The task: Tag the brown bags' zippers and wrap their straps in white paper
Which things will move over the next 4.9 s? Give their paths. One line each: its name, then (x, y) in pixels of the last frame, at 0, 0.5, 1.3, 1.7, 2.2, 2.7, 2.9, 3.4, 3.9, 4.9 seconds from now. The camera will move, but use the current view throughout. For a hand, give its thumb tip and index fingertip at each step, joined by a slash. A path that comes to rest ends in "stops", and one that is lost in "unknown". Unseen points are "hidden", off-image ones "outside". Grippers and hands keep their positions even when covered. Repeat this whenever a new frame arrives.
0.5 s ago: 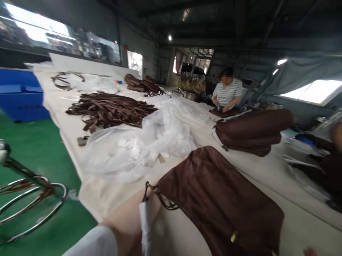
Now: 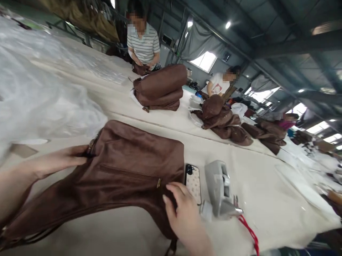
brown shoulder bag: (128, 171) (133, 164) (140, 155) (134, 157) stops
small white paper tag: (206, 210) (209, 212) (148, 177) (135, 178) (132, 180) (131, 185) (135, 185) stops
right hand: (170, 199)/(167, 190) (215, 217)/(210, 218) (152, 182)/(146, 181) (148, 181)/(151, 184) (150, 182)/(147, 187) (145, 182)/(141, 186) (145, 183)/(141, 186) (145, 184)/(140, 186) (144, 184)/(139, 185) (141, 181)/(138, 188)

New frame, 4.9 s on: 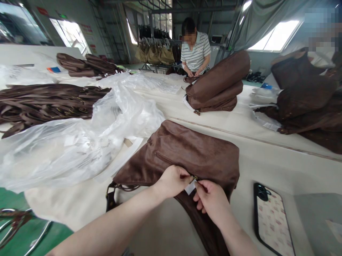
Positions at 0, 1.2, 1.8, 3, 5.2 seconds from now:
brown shoulder bag: (188, 155) (189, 156) (189, 156) (179, 154) (185, 156)
small white paper tag: (191, 186) (194, 179) (193, 180) (190, 185) (189, 179)
left hand: (192, 179)/(192, 187) (191, 180)/(194, 184) (189, 180)/(190, 185) (195, 184)/(193, 186) (185, 181)/(190, 184)
right hand: (195, 184)/(192, 190) (199, 179)/(194, 182) (192, 178)/(192, 188) (196, 182)/(195, 190) (224, 199)/(219, 190)

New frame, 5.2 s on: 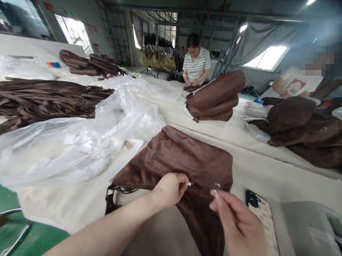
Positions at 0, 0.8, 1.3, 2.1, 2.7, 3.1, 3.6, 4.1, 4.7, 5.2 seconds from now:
small white paper tag: (188, 184) (189, 184) (192, 188) (192, 185) (194, 184) (191, 197) (185, 188) (195, 187) hidden hidden
piece of clear tape: (217, 187) (189, 187) (192, 189) (191, 186) (193, 185) hidden hidden hidden hidden hidden
left hand: (184, 186)/(189, 189) (184, 184)/(188, 189) (188, 190)/(193, 195) (189, 187)/(184, 198) (187, 187)/(196, 190) (186, 177)/(188, 182) (188, 179)/(191, 179) (191, 179)/(191, 178) (192, 179)/(193, 176) (173, 153)/(171, 140)
right hand: (221, 202)/(216, 195) (189, 190)/(186, 194) (188, 188)/(187, 200) (198, 186)/(195, 192) (194, 185)/(194, 195) (188, 191)/(190, 203) (186, 193)/(183, 194) (196, 190)/(194, 195) (199, 187)/(198, 194) (191, 183)/(186, 180)

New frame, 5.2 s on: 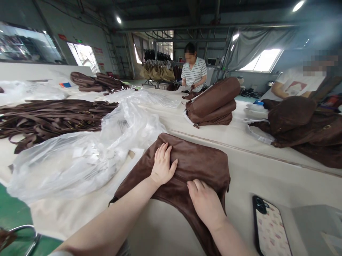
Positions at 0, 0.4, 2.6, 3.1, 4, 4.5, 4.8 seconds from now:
brown shoulder bag: (187, 167) (183, 166) (206, 157) stops
long white paper strip: (127, 166) (127, 166) (157, 162) (201, 200) (129, 225) outside outside
left hand: (175, 160)/(172, 147) (176, 162)/(173, 148) (149, 178)/(146, 172) (197, 234)/(192, 231) (135, 208)/(125, 215) (140, 231)/(136, 233) outside/(131, 247)
right hand: (194, 189)/(189, 187) (198, 189)/(194, 191) unknown

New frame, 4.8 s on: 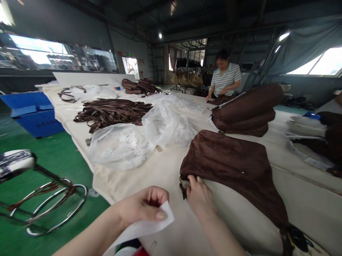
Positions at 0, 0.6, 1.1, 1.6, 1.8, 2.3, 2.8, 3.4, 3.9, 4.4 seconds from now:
long white paper strip: (144, 228) (155, 224) (150, 224) (145, 230) (146, 228) (150, 226) (151, 227) (154, 223) (152, 221) (162, 223)
left hand: (162, 216)/(159, 214) (184, 199)/(180, 198) (175, 200)/(168, 204) (174, 202)/(167, 206) (173, 201)/(166, 205) (177, 200)/(172, 205) (180, 197)/(171, 208) (181, 190)/(172, 199) (180, 187)/(175, 194) (182, 184)/(179, 192)
right hand: (191, 187)/(188, 181) (190, 191)/(194, 200) (193, 184)/(190, 183) (192, 180)/(191, 181) (193, 178)/(191, 179) (185, 182)/(183, 185) (186, 179)/(185, 188) (183, 187)/(181, 188) (192, 186)/(188, 185) (191, 188)/(186, 185)

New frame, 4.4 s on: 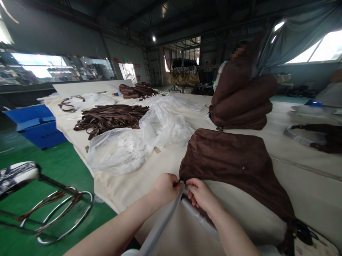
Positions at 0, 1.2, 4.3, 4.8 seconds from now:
brown shoulder bag: (231, 159) (230, 157) hidden (216, 154)
long white paper strip: (160, 224) (153, 216) hidden (163, 206)
left hand: (180, 184)/(176, 192) (176, 178)/(178, 181) unknown
right hand: (189, 187)/(185, 184) (179, 177)/(184, 182) unknown

